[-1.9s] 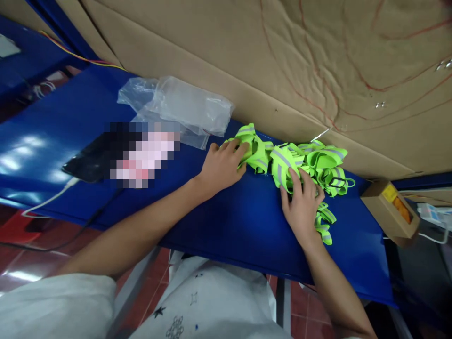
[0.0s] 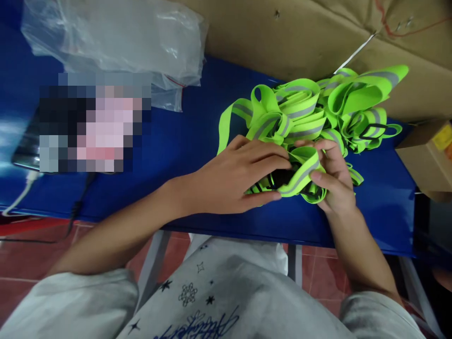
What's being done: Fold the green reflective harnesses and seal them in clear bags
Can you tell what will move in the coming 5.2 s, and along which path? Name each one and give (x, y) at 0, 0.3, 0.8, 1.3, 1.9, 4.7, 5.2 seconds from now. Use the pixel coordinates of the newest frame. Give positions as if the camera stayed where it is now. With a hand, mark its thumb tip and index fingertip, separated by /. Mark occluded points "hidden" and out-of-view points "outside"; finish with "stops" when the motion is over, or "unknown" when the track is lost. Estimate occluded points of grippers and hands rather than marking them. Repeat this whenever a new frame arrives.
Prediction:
green reflective harness with black buckle: (297, 171) (289, 179) (273, 171) (270, 166) (284, 171) (303, 201) (290, 193)
left hand: (284, 197)/(295, 174) (278, 181)/(293, 174) (272, 187)/(279, 172) (270, 192)/(268, 178) (278, 211)/(278, 200) (217, 192)/(240, 176) (218, 181)/(221, 165)
right hand: (310, 173)/(303, 146) (312, 167)/(303, 162) (289, 197)/(293, 190) (279, 200)/(278, 183) (284, 211)/(296, 181) (443, 203)/outside unknown

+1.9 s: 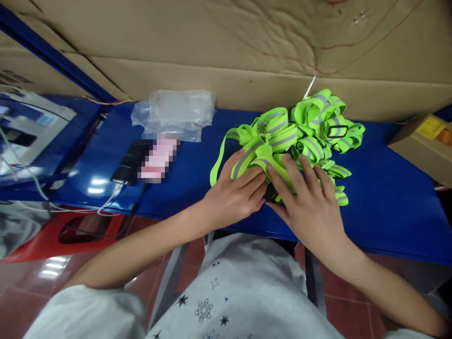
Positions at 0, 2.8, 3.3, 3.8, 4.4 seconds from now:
green reflective harness with black buckle: (260, 162) (291, 193) (287, 193) (277, 191) (252, 184)
left hand: (262, 194)/(264, 187) (221, 189)/(237, 176) (224, 185)/(227, 174) (214, 182)/(229, 163) (194, 157)/(200, 144)
right hand: (272, 198)/(270, 168) (448, 183)/outside unknown

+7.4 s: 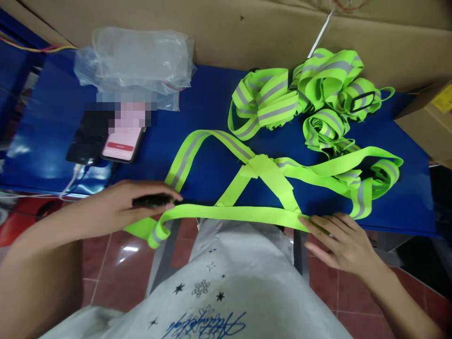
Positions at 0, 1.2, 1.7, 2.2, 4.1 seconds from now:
green reflective harness with black buckle: (261, 175) (266, 173) (250, 171) (257, 170) (239, 163)
right hand: (311, 232)/(304, 218) (395, 194)/(407, 201) (382, 178)/(410, 169) (388, 163)/(392, 169) (398, 198)/(393, 195)

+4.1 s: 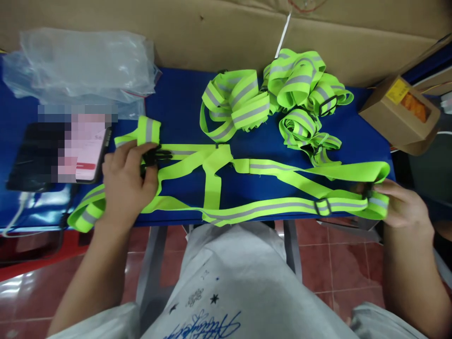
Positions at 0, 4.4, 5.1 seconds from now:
green reflective harness with black buckle: (218, 169) (212, 170) (240, 178)
right hand: (367, 185)/(363, 182) (355, 199)/(347, 198) (447, 166)/(422, 164)

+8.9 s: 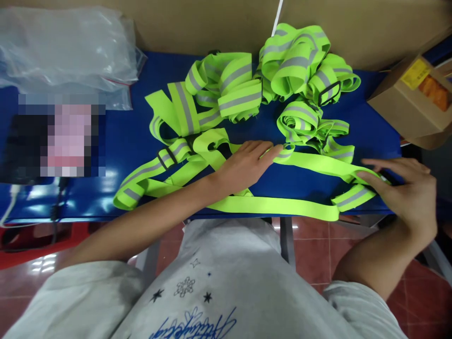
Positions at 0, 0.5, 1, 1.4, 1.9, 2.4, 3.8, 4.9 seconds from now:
left hand: (266, 162)/(280, 149) (266, 162)/(267, 161) (255, 155)/(260, 155) (252, 151)/(258, 149) (245, 145)/(251, 143) (244, 146)/(251, 143) (243, 145)/(250, 141) (187, 179)/(176, 145)
right hand: (358, 173)/(362, 163) (393, 173)/(400, 163) (352, 184)/(364, 173) (351, 185)/(366, 175) (370, 193)/(375, 183) (357, 168)/(362, 151) (420, 210)/(432, 196) unknown

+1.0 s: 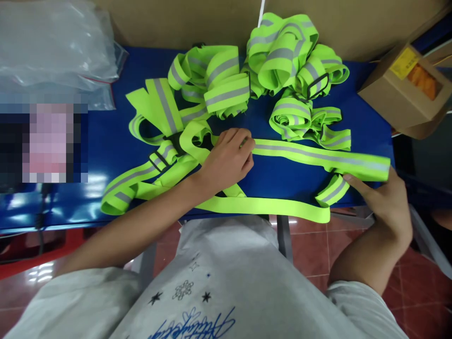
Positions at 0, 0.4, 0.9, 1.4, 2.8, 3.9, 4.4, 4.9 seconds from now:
green reflective harness with black buckle: (225, 168) (224, 166) (220, 162) (221, 164) (221, 163) hidden (220, 152) (210, 155)
left hand: (247, 152)/(253, 151) (244, 148)/(251, 145) (237, 142)/(243, 140) (236, 143)/(244, 140) (236, 142)/(242, 138) (178, 179)/(163, 144) (119, 183)/(115, 158) (89, 129)/(104, 125)
right hand: (345, 177)/(357, 166) (345, 178)/(360, 168) (363, 185)/(369, 175) (350, 161)/(355, 143) (412, 201)/(424, 186) unknown

